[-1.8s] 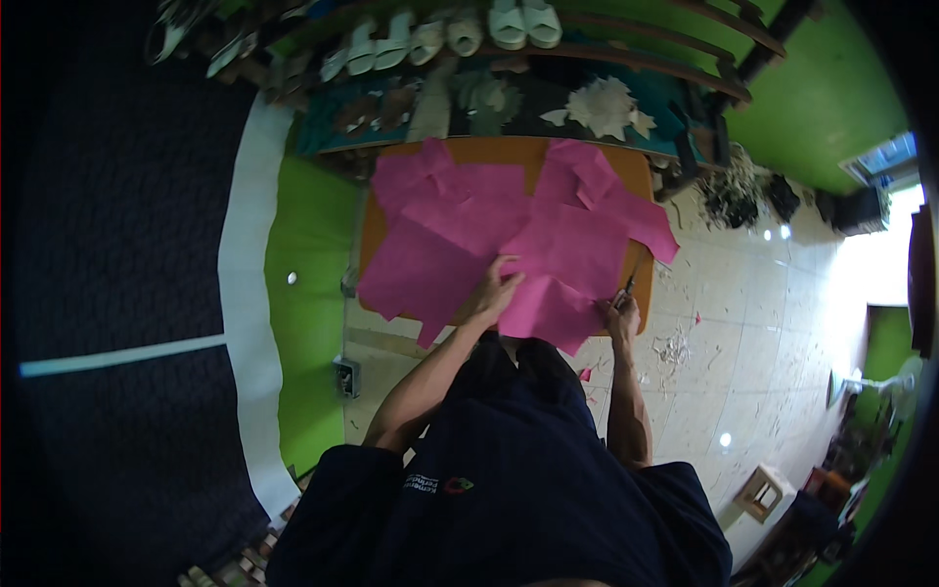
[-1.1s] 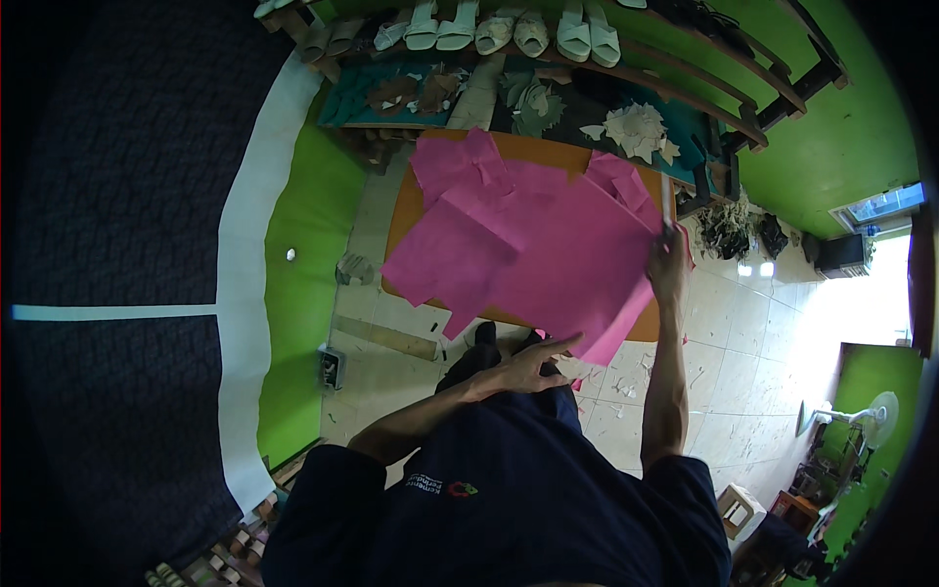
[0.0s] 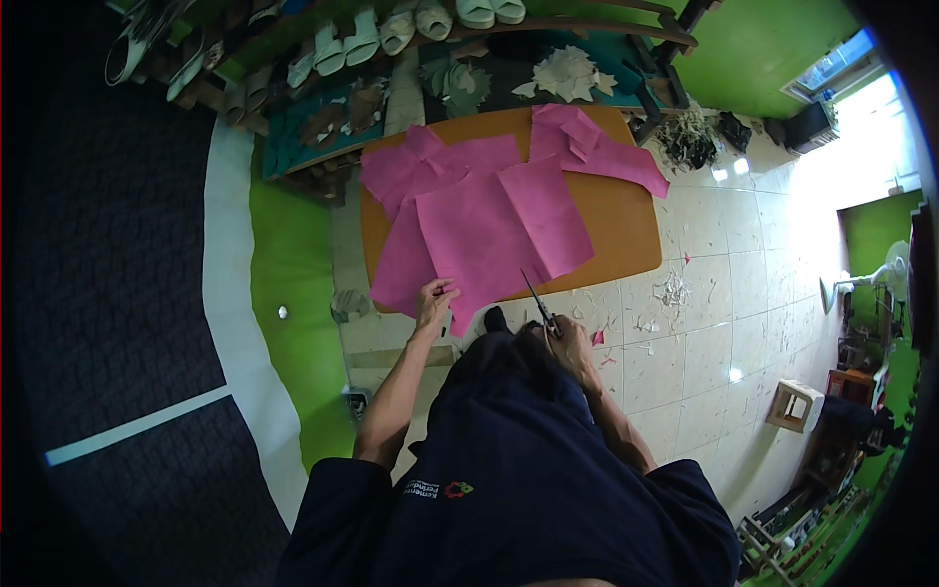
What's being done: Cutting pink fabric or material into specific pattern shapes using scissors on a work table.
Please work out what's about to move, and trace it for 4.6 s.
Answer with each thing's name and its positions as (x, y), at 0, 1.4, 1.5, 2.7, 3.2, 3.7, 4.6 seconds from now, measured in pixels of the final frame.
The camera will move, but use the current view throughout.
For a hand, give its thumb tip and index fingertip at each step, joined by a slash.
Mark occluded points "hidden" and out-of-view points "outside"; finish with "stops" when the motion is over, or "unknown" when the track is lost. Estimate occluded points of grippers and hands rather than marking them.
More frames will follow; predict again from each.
scissors: (544, 311) (563, 375) (556, 367) (537, 355) stops
large rectangular pink fabric sheet: (502, 232) (515, 232) (517, 232) (528, 241) stops
left hand: (460, 290)/(453, 282) (521, 317)/(509, 296) (522, 321)/(513, 301) (533, 330)/(530, 311) stops
right hand: (540, 331)/(555, 333) (557, 380)/(570, 390) (553, 371)/(562, 387) (528, 358)/(522, 382) (526, 358)/(522, 381) (525, 361)/(520, 384) (528, 353)/(524, 381)

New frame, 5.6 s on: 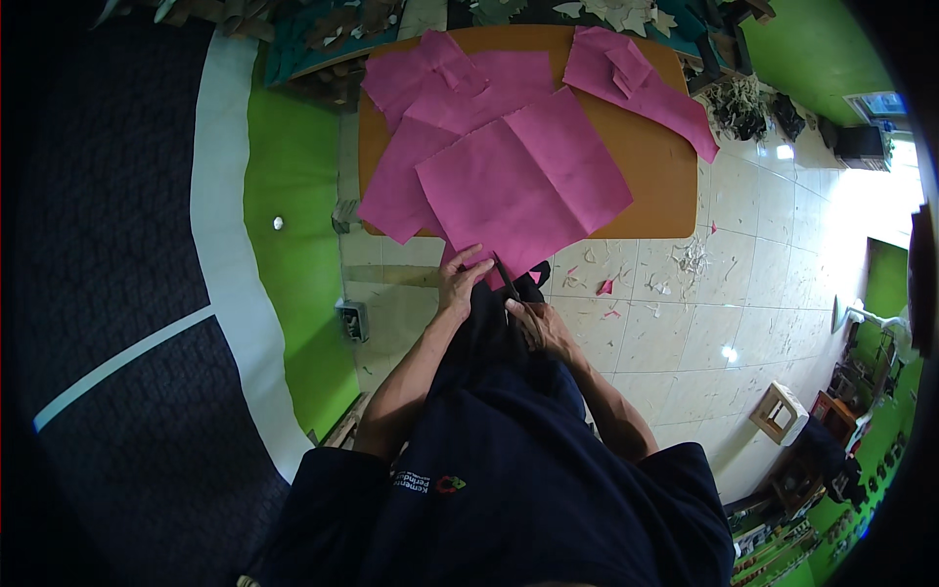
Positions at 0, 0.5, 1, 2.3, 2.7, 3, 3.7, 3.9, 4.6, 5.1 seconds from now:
scissors: (514, 292) (509, 290) (509, 291) (505, 283) (504, 279) (507, 270) (488, 243) stops
left hand: (489, 265)/(480, 246) (489, 266)/(480, 242) (488, 266)/(479, 242) (487, 262)/(476, 239) (478, 256)/(464, 234) (469, 261)/(460, 230) (450, 250)/(445, 216) stops
right hand: (512, 301)/(525, 331) (502, 301)/(516, 326) (500, 302)/(523, 328) (496, 295)/(512, 319) (506, 291)/(519, 319) (515, 279)/(538, 306) (492, 257)/(505, 268) (487, 252)/(514, 263) (508, 267)/(516, 269) (494, 265)/(518, 264)

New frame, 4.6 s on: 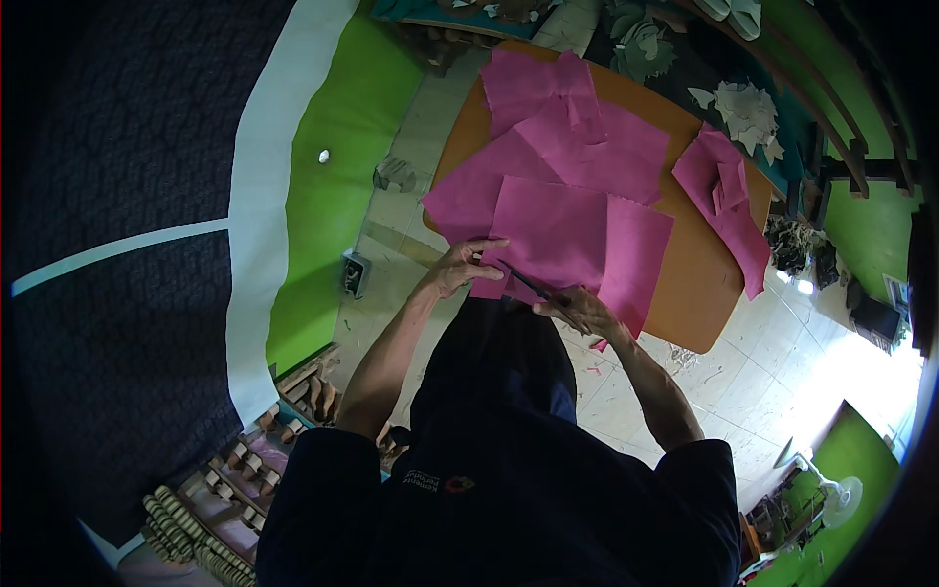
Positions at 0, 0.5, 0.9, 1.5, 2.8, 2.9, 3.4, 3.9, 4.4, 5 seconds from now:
scissors: (534, 288) (533, 290) (526, 287) (522, 287) (630, 329) (614, 328) (616, 336) (616, 345) (622, 347) (624, 362)
small pink fabric piece: hidden hidden hidden (484, 294) (614, 256) (620, 254) (628, 269) (629, 283) (628, 313) (628, 326)
left hand: (501, 279)/(510, 245) (500, 283)/(509, 247) (499, 285)/(508, 248) (488, 289)/(494, 243) (621, 284)/(626, 243) (629, 282)/(634, 238) (627, 297)/(640, 259) (629, 315)/(646, 276) (627, 337)/(647, 300) (622, 354)/(648, 314)
right hand: (545, 319)/(548, 319) (537, 316)/(555, 320) (522, 310)/(550, 313) (522, 313)/(545, 313) (616, 341)/(605, 338) (598, 345)/(591, 349) (594, 349)/(594, 357) (592, 362)/(591, 370) (597, 363)/(595, 367) (605, 374)/(598, 375)

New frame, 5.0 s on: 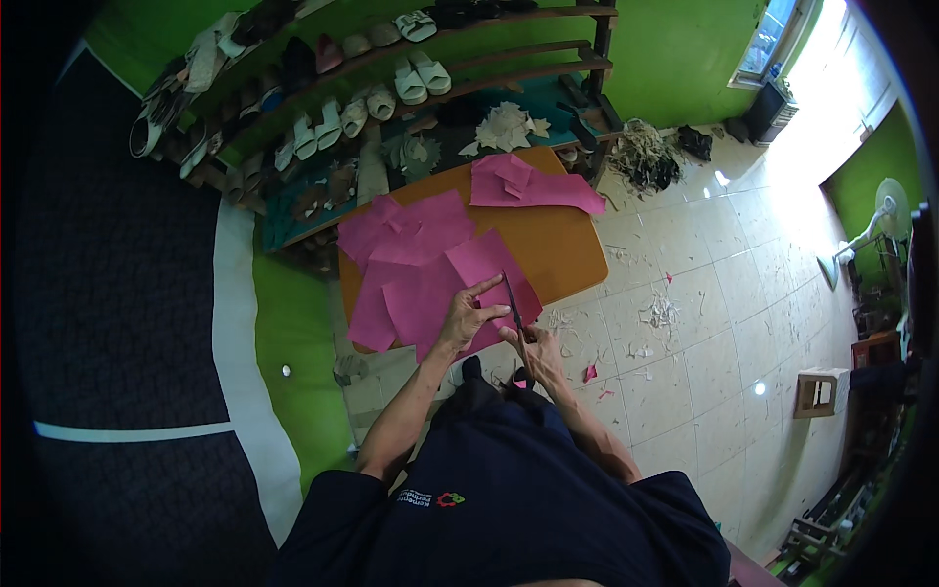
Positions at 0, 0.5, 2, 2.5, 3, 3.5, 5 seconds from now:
scissors: (518, 318) (541, 322) (582, 224) (564, 179) (511, 192) (536, 186) (574, 201)
small pink fabric piece: (493, 295) (510, 300) (548, 231) (546, 184) hidden hidden hidden
small pink fabric piece: hidden hidden (511, 190) (474, 187) (463, 158) (507, 156) (552, 167)
left hand: (505, 313)/(502, 279) (520, 319)/(515, 280) (507, 189)/(513, 168) (470, 188)/(465, 178) (474, 164)/(464, 152) (519, 156)/(508, 139) (566, 180)/(557, 158)
right hand: (503, 332)/(520, 348) (526, 334)/(536, 354) (558, 232)/(568, 239) (541, 192)/(550, 198) (502, 203)/(509, 217) (526, 194)/(544, 219) (561, 209)/(577, 232)

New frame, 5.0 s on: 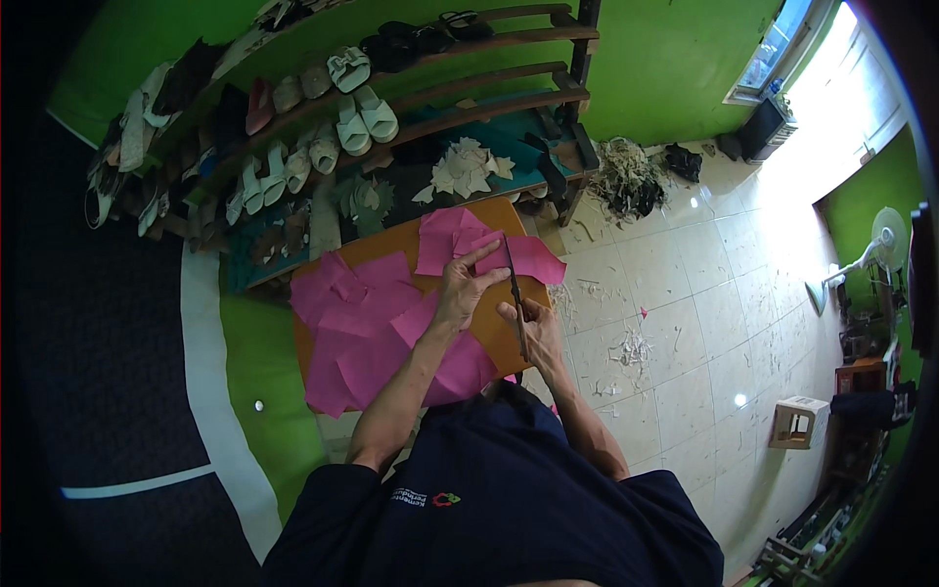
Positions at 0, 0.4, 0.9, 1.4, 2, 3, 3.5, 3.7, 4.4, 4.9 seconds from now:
scissors: (516, 293) (534, 298) (560, 317) (568, 333) (564, 329) (568, 330) (572, 343) (569, 349) (574, 358) (573, 349)
small pink fabric piece: (491, 257) (515, 265) (545, 286) (554, 302) (552, 299) (558, 298) (527, 281) (475, 232) (459, 248) (452, 255)
left hand: (506, 276)/(499, 243) (526, 286)/(525, 250) (553, 306)/(557, 271) (561, 320)/(564, 291) (559, 316)/(563, 290) (563, 315)/(568, 288) (533, 292)/(535, 263) (487, 244)/(476, 210) (463, 258)/(462, 237) (463, 255)/(458, 249)
right hand: (499, 308)/(519, 326) (519, 313)/(530, 334) (544, 325)/(552, 351) (555, 337)/(553, 364) (553, 333)/(554, 361) (555, 333)/(554, 354) (562, 340)/(559, 370) (559, 346)/(560, 376) (564, 357)/(563, 387) (563, 348)/(564, 375)

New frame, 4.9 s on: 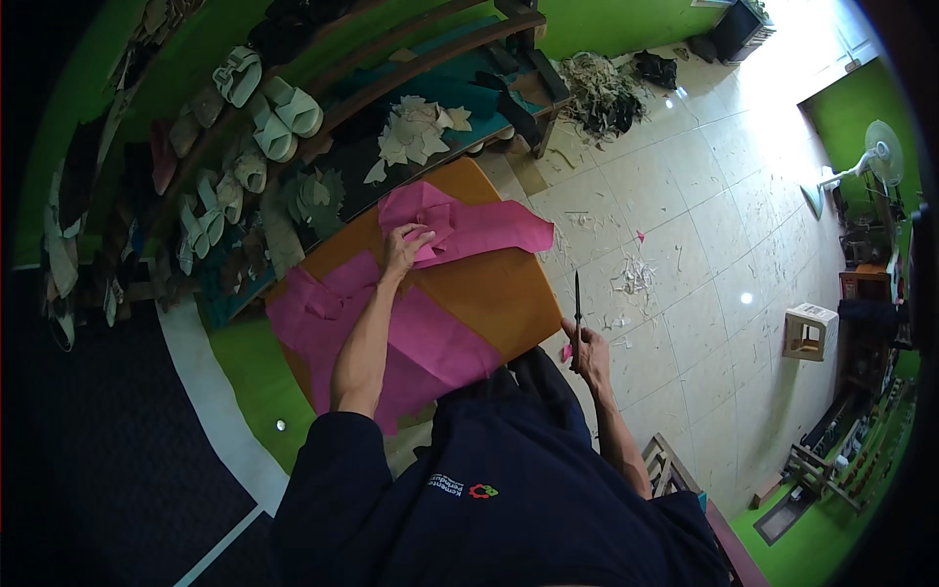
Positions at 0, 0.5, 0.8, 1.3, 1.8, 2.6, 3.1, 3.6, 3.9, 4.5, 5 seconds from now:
scissors: (577, 318) (560, 316) (507, 307) (463, 304) (426, 299) (309, 300) (464, 409) (454, 411) stops
large rectangular pink fabric sheet: (412, 352) (412, 352) (412, 352) (416, 366) (401, 366) (365, 357) (381, 338) (381, 343) stops
left hand: (435, 236)/(427, 229) (416, 226)/(378, 211) (360, 336)/(326, 349) (384, 410)/(375, 413) (382, 412)/(378, 414) (423, 392)/(418, 380) (435, 391)/(427, 381) stops
right hand: (566, 323)/(571, 346) (545, 333)/(563, 344) (510, 333)/(522, 321) (479, 328)/(479, 314) (448, 313)/(443, 297) (339, 291)/(318, 282) (462, 432)/(489, 431) (451, 426)/(475, 435) stops

